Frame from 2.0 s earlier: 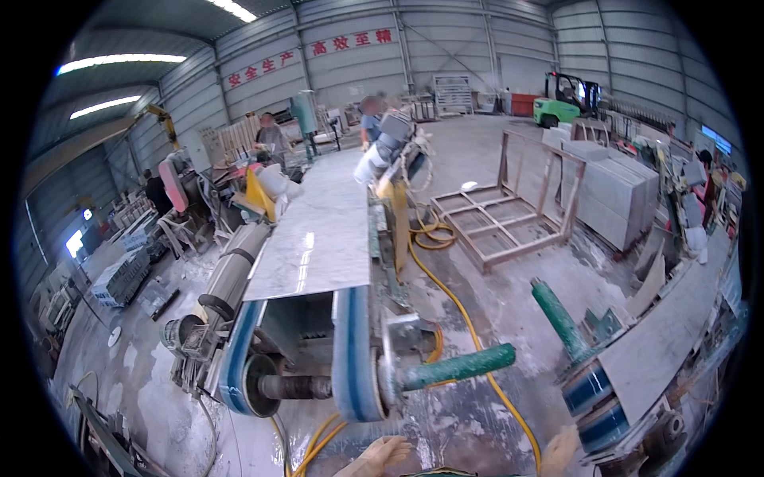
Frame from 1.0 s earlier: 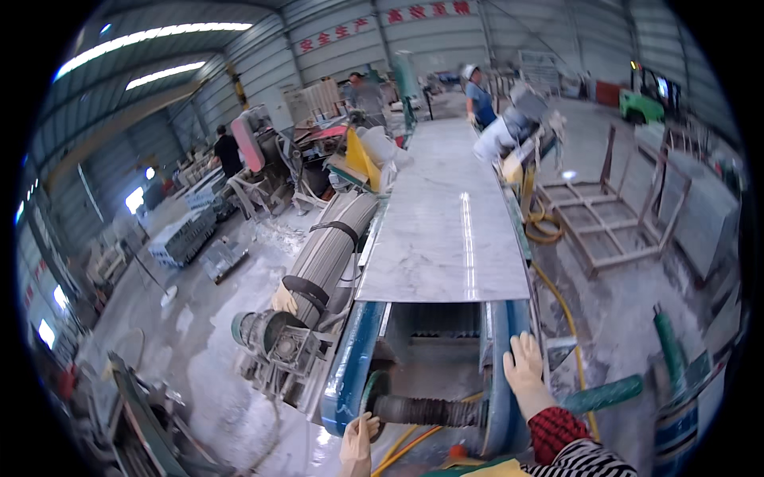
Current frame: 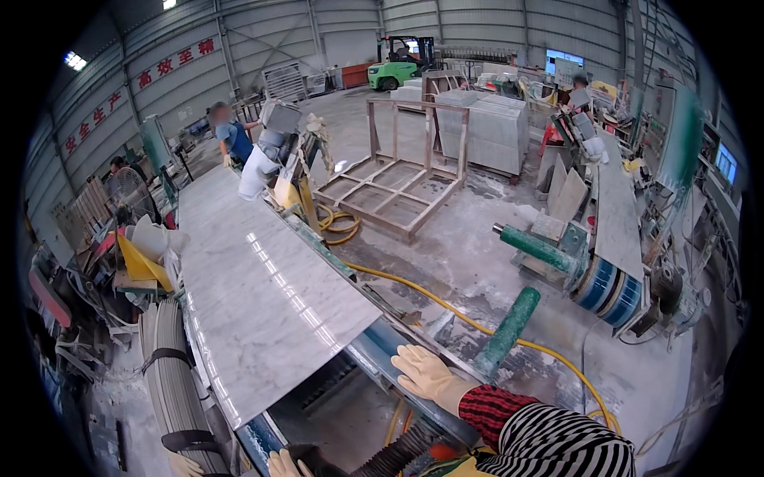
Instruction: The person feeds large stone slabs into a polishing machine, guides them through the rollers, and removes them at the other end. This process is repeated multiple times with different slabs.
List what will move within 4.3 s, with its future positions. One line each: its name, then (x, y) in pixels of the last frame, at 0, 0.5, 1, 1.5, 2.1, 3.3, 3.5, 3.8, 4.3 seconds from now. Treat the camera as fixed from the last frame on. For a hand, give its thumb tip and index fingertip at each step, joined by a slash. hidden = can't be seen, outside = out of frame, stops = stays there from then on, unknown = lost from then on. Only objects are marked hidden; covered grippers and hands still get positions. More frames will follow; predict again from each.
left hand: (298, 462)/(283, 451) (299, 464)/(283, 453) (301, 464)/(285, 453) (305, 465)/(289, 454) (305, 465)/(290, 455) (314, 476)/(297, 465) (308, 472)/(293, 461) (311, 474)/(297, 464) outside/(296, 467)
right hand: (402, 378)/(398, 361) (403, 375)/(399, 361) (409, 374)/(402, 365) (412, 374)/(403, 365) (414, 374)/(405, 362) (422, 386)/(416, 378) (417, 381)/(411, 372) stops

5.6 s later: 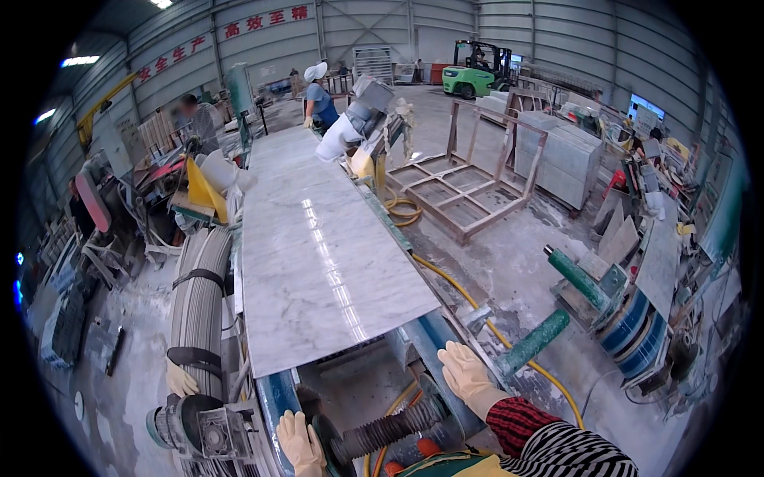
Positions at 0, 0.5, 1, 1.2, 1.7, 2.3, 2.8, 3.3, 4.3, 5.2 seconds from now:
left hand: (310, 428)/(302, 414) (312, 429)/(303, 414) (313, 430)/(305, 417) (312, 432)/(305, 419) (313, 434)/(306, 421) (316, 436)/(308, 423) (318, 438)/(308, 425) (319, 440)/(310, 427) (322, 444)/(311, 432) (324, 448)/(313, 435)
right hand: (449, 367)/(444, 354) (451, 368)/(448, 356) (452, 370)/(449, 357) (453, 371)/(449, 357) (454, 373)/(451, 359) (456, 374)/(453, 361) (457, 376)/(453, 362) (459, 377)/(455, 365) (461, 381)/(457, 369) (463, 383)/(460, 372)

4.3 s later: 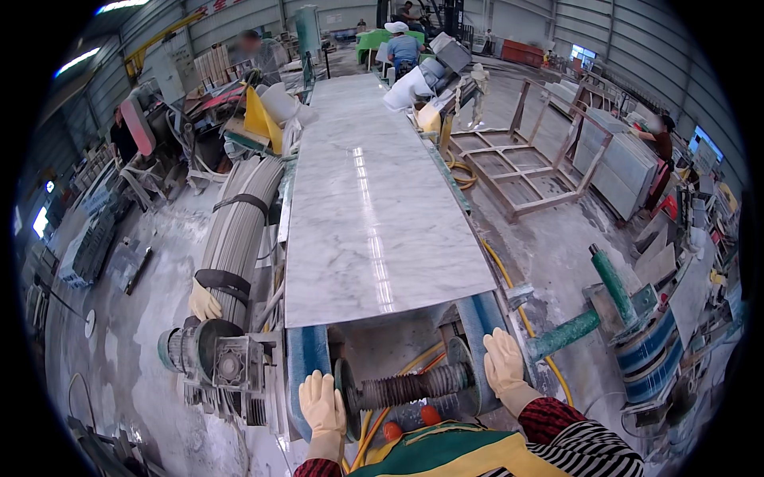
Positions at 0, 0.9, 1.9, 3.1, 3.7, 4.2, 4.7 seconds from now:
white marble slab with grey veins: (383, 272) (383, 272) (383, 272) (383, 272) (393, 287) (419, 381) (448, 386)
left hand: (337, 392)/(330, 377) (338, 396)/(330, 381) (342, 401)/(333, 386) (324, 389)/(323, 376) (329, 415)/(332, 403) (385, 369)/(385, 341) (366, 366)/(350, 355)
right hand: (490, 353)/(489, 340) (491, 356)/(491, 344) (494, 359)/(492, 346) (400, 364)/(400, 354) (402, 308)/(399, 312) (440, 423)/(427, 424) (426, 425)/(416, 423)

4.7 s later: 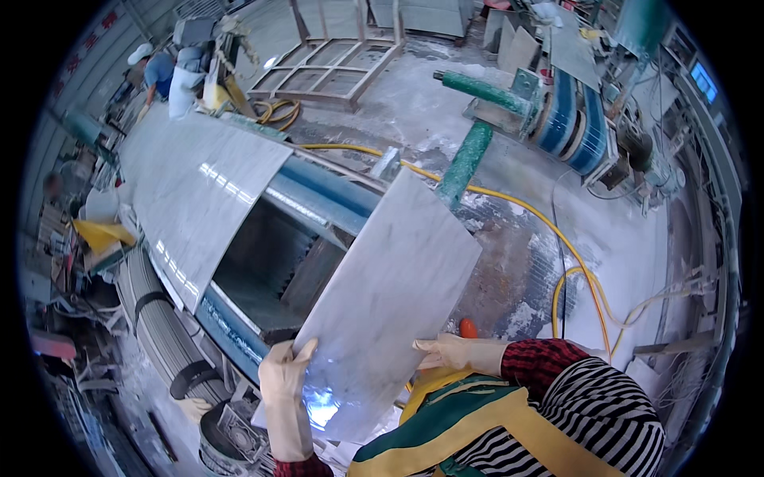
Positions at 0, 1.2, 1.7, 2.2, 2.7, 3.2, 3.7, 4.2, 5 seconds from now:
white marble slab with grey veins: (382, 304) (581, 152) (580, 119) (583, 98) (584, 90) (583, 89) (580, 95) (584, 77) (582, 95)
left hand: (311, 344)/(294, 346) (527, 141)/(515, 156) (539, 119)/(527, 133) (535, 121)/(527, 111) (541, 115)/(534, 103) (542, 114)/(537, 103) (543, 115)/(537, 101) (528, 115)/(518, 105) (513, 175)/(497, 166)
right hand: (413, 339)/(409, 341) (589, 175)/(594, 165) (595, 147)/(591, 150) (594, 167)/(585, 182) (596, 157)/(589, 168) (596, 159)/(590, 172) (591, 173)/(593, 184) (591, 140)/(592, 134) (566, 138)/(558, 133)

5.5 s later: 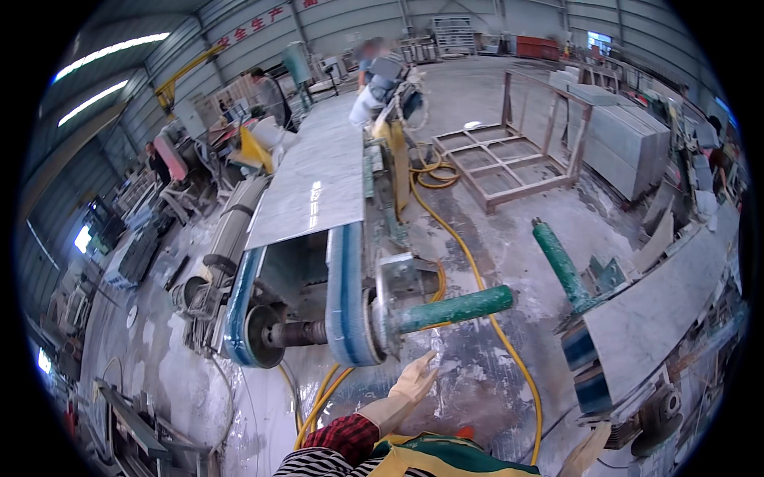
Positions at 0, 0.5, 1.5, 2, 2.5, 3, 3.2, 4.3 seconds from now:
left hand: (437, 371)/(433, 354) (301, 368)/(296, 357) (243, 347)/(239, 339) (261, 316)/(253, 304) (263, 307)/(256, 294) (260, 307)/(253, 295) stops
right hand: (589, 433)/(600, 424) (481, 371)/(485, 367) (359, 269)/(361, 253) (361, 271)/(361, 255) (372, 275)/(371, 257) (376, 275)/(369, 259) (374, 274)/(368, 258) (365, 276)/(362, 264)

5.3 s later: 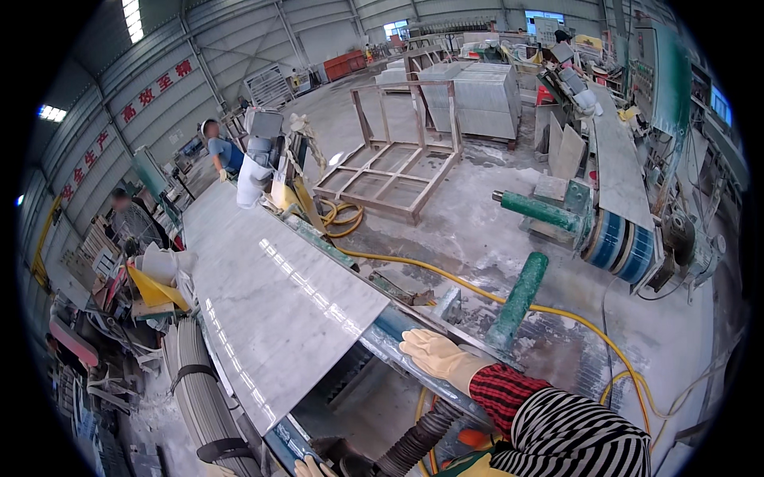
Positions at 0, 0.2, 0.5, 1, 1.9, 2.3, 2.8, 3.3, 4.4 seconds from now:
left hand: (321, 464)/(309, 456) (321, 468)/(307, 459) (319, 466)/(311, 458) (326, 469)/(310, 461) (329, 468)/(315, 461) (327, 472)/(314, 464) stops
right hand: (414, 355)/(404, 349) (413, 357)/(402, 349) (416, 357)/(404, 348) (419, 358)/(408, 348) (423, 359)/(411, 349) (421, 362)/(409, 352) (424, 362)/(412, 352) (425, 363)/(412, 354) (432, 366)/(420, 357)

